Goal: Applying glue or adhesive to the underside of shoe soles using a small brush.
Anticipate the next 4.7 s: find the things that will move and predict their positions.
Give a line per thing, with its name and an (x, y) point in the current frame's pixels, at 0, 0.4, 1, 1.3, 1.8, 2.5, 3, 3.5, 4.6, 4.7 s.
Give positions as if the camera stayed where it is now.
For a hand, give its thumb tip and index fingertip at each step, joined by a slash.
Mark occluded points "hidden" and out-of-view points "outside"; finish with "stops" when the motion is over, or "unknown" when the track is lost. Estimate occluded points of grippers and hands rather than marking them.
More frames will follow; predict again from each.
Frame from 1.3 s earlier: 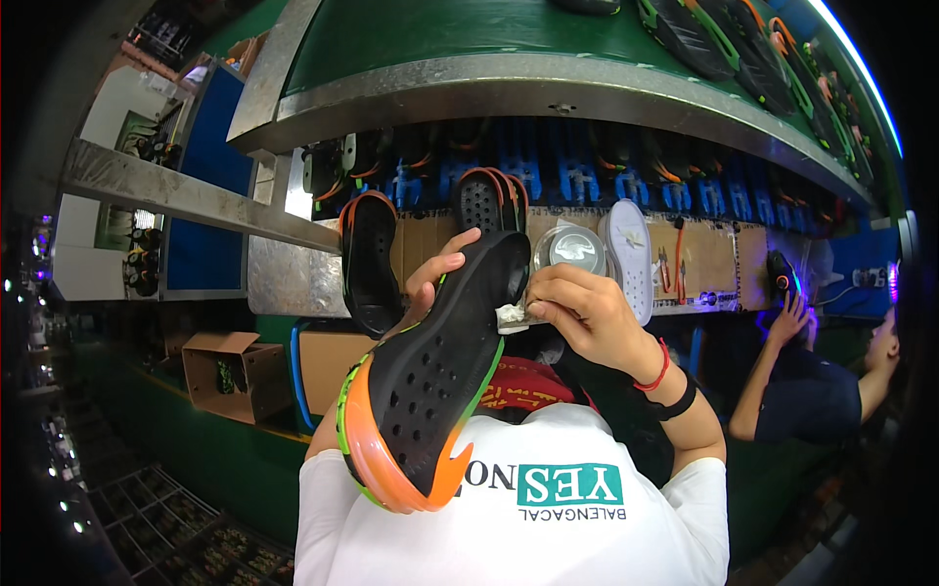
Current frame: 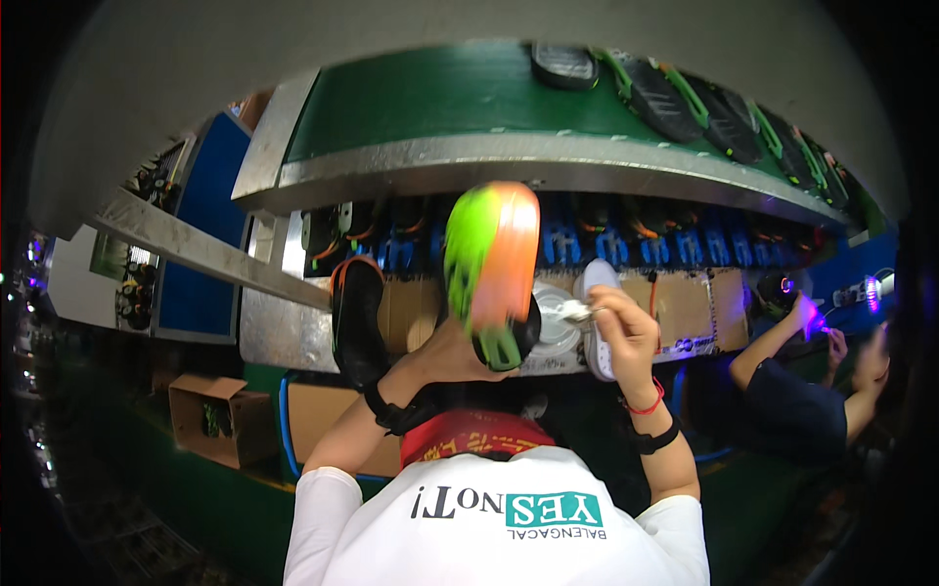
small glue brush with white tip: (578, 311) (579, 315) (544, 327) (542, 331) (548, 329) (503, 335) (492, 364) (514, 330) (500, 338) (512, 313)
black sole with orange and green trim: (491, 275) (518, 96) stops
black sole with orange and green trim: (460, 277) (460, 277) (457, 308) (457, 309) (450, 309) (417, 393) (437, 398) (412, 399) (409, 312) (424, 274)
left hand: (507, 362)/(502, 282) (526, 137)/(552, 154) (431, 350)/(422, 334) (426, 337)/(441, 338) (454, 366)/(464, 330) (439, 337)/(436, 295) (418, 323)/(446, 299) (396, 322)/(436, 303) (481, 373)/(459, 296) (466, 388)/(426, 287)
right hand: (595, 315)/(591, 309) (599, 316)/(593, 309) (549, 326)/(550, 325) (550, 329)/(551, 328) (552, 328)/(555, 327) (522, 339)/(521, 330) (513, 356)/(511, 349) (531, 330)/(530, 322) (523, 336)/(518, 333) (533, 312)/(531, 308)

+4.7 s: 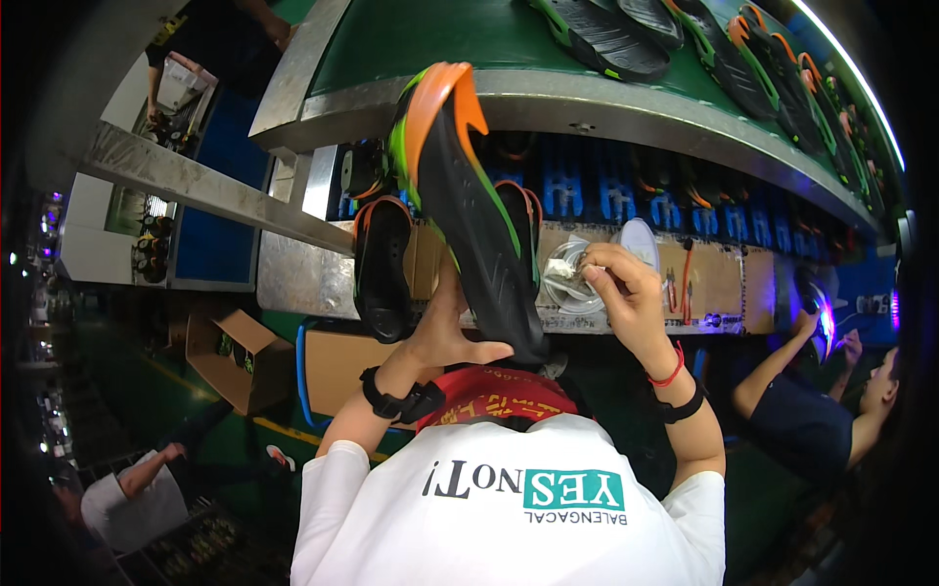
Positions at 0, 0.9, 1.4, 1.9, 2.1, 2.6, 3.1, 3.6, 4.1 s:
small glue brush with white tip: (565, 271) (542, 280) (687, 252) (608, 281) (588, 291) (572, 288) (577, 291) (525, 299) (528, 312)
black sole with orange and green trim: (469, 220) (501, 224) (616, 121) (619, 34) stops
black sole with orange and green trim: (383, 270) (383, 270) (383, 270) (383, 270) (383, 270) (381, 268) (410, 259) (441, 222) (420, 227)
left hand: (510, 350)/(471, 235) (514, 341)/(473, 228) (562, 119)/(624, 115) (510, 194)/(515, 182) (395, 276)/(369, 267) (352, 289)/(347, 293) (367, 288)/(413, 269) (483, 347)/(463, 259) (487, 355)/(478, 282)
right hand: (588, 273)/(586, 268) (566, 280)/(568, 271) (702, 263)/(697, 252) (624, 283)/(622, 279) (602, 288)/(605, 287) (579, 288)/(581, 286) (582, 286)/(585, 285) (549, 299)/(547, 288) (550, 309)/(549, 301)

